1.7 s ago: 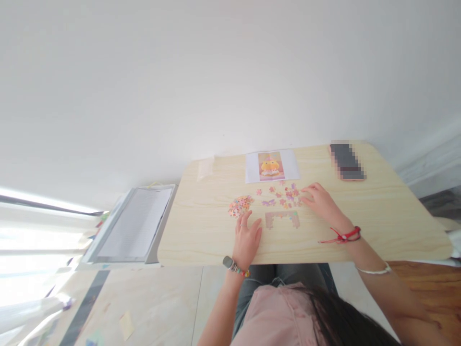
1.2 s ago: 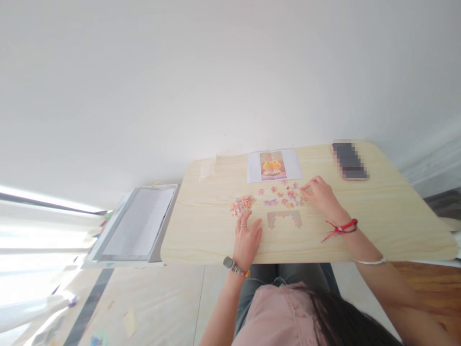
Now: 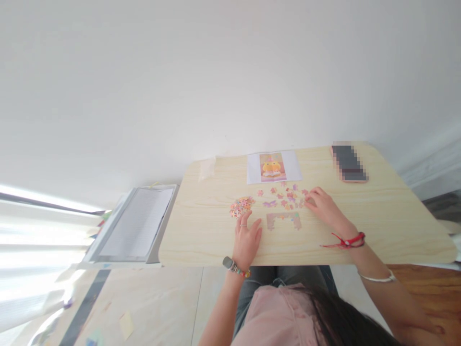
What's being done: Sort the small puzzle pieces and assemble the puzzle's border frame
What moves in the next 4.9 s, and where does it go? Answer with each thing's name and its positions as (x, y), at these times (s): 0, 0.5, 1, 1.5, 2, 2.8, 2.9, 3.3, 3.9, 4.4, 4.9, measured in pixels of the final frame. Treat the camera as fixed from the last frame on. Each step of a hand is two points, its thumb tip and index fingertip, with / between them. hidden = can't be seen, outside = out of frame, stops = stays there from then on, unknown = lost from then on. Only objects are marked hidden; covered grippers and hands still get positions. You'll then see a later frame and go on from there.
small pink puzzle piece: (305, 202) (295, 219) (286, 225) (288, 221) (289, 233) (284, 230) (284, 230) (284, 232) (283, 228) (283, 228) (282, 234)
left hand: (257, 228)/(261, 222) (272, 226)/(276, 217) (280, 230)/(282, 226) (284, 228)/(284, 225) (284, 234)/(293, 230) (282, 232)/(280, 228) (282, 233)/(280, 229) (277, 234)/(277, 228) (279, 228)/(281, 228) (282, 230)/(283, 235) (276, 232)/(277, 226)
right hand: (306, 203)/(304, 203) (295, 219)/(292, 219) (291, 227)/(288, 225) (290, 222)/(288, 223) (291, 231)/(292, 238) (290, 234)/(286, 229) (290, 234)/(286, 229) (289, 236)/(286, 232) (289, 234)/(288, 231) (295, 232)/(284, 227) (287, 233)/(283, 233)

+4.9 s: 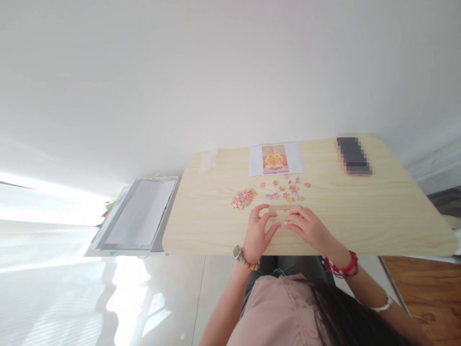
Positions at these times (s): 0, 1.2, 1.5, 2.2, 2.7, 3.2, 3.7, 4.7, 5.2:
small pink puzzle piece: (283, 225) (274, 222) (274, 222) (274, 223) (274, 223) (274, 223) (274, 223) hidden hidden
small pink edge puzzle piece: (301, 198) (301, 198) (301, 198) (301, 198) (301, 198) (301, 198) (299, 203) (288, 210) (285, 211)
left hand: (278, 224)/(279, 218) (267, 225)/(272, 224) (268, 225)/(272, 224) (268, 225)/(272, 222) (267, 223)/(272, 214) (266, 222)/(270, 213) (271, 220)/(275, 215) (283, 211)/(285, 215) (284, 214)/(285, 217)
right hand: (288, 225)/(285, 224) (278, 224)/(276, 225) (278, 225)/(276, 227) (284, 223)/(278, 221) (301, 219)/(298, 211) (309, 205)/(303, 199) (301, 205)/(299, 204) (293, 214)/(290, 205) (295, 220)/(286, 215)

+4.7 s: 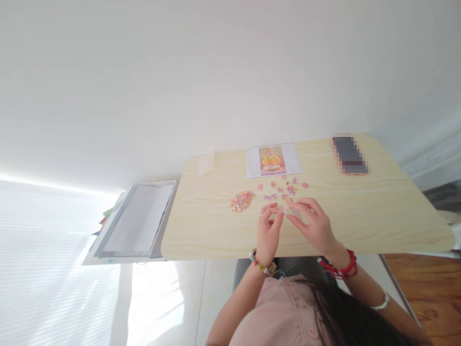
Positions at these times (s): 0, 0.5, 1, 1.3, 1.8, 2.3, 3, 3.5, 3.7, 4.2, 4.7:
small pink edge puzzle piece: (286, 211) (283, 213) (280, 212) (287, 213) (295, 220) stops
left hand: (282, 212)/(284, 216) (283, 216)/(284, 219) (276, 212)/(277, 219) (283, 218)/(283, 214) (290, 223)/(292, 220) (295, 225)/(296, 223) (295, 225)/(297, 225) (295, 225)/(297, 219) (295, 224)/(298, 222) (297, 223)/(298, 223) (279, 217)/(282, 210)
right hand: (291, 216)/(288, 206) (293, 221)/(284, 217) (290, 220)/(284, 214) (295, 219)/(290, 214) (301, 223)/(296, 219) (306, 225)/(300, 221) (306, 225)/(300, 222) (304, 225)/(299, 221) stops

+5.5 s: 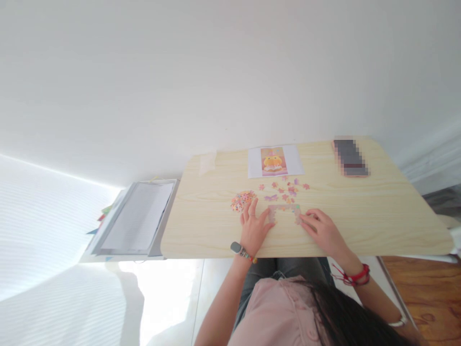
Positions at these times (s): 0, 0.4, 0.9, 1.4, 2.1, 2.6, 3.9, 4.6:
small pink-orange puzzle piece: (274, 185) (274, 185) (274, 185) (274, 185) (274, 185) (274, 185) (273, 225) (274, 226)
left hand: (271, 225)/(270, 211) (270, 224)/(270, 208) (270, 224)/(271, 208) (267, 226)/(268, 207) (264, 222)/(264, 207) (260, 221)/(260, 208) (267, 228)/(272, 222) (268, 228)/(271, 224)
right hand: (304, 224)/(298, 218) (303, 222)/(297, 209) (303, 221)/(296, 209) (297, 199)/(290, 200) (302, 199)/(300, 201) (280, 186)/(283, 187) (276, 225)/(278, 226) (276, 226)/(278, 227)

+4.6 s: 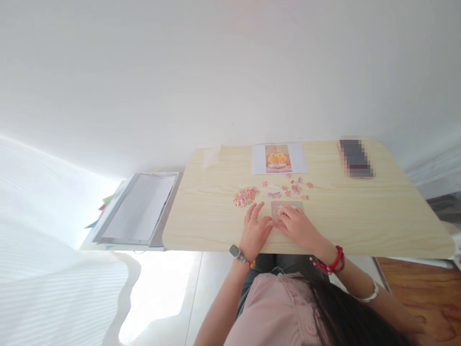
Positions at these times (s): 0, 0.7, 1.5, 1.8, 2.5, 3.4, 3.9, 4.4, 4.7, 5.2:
small pink-orange puzzle piece: (276, 223) (312, 195) hidden hidden hidden (313, 195) stops
small pink puzzle piece: (284, 187) (284, 187) (284, 187) (283, 187) (283, 189) (287, 221) (278, 223) stops
left hand: (269, 225)/(272, 221) (268, 217)/(271, 213) (260, 218)/(263, 215) (260, 218)/(263, 215) (263, 217)/(266, 214) (268, 225)/(272, 220) (270, 227)/(274, 222) (272, 225)/(274, 222) stops
right hand: (277, 224)/(279, 224) (314, 195)/(315, 198) (304, 186)/(301, 186) (283, 187)/(285, 191) (284, 186)/(287, 189) (291, 223)/(288, 219) (283, 225)/(282, 223) (279, 223)/(277, 223) stops

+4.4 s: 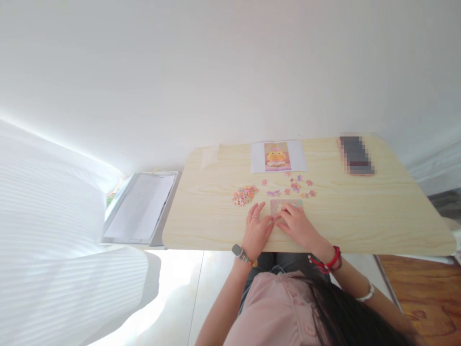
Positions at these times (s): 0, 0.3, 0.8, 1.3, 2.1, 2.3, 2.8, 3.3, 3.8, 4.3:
small pink puzzle piece: (287, 191) (287, 191) (287, 191) (287, 191) (287, 191) (288, 191) (284, 202) (285, 216) (285, 215) (290, 218)
right hand: (279, 222)/(277, 221) (280, 222)/(278, 221) (279, 223)/(275, 223) (277, 223)/(276, 225) (296, 198)/(293, 199) (289, 192)/(290, 194) (285, 203)/(287, 205) (289, 215)/(283, 215) (287, 216)/(285, 214) (291, 218)/(292, 219)

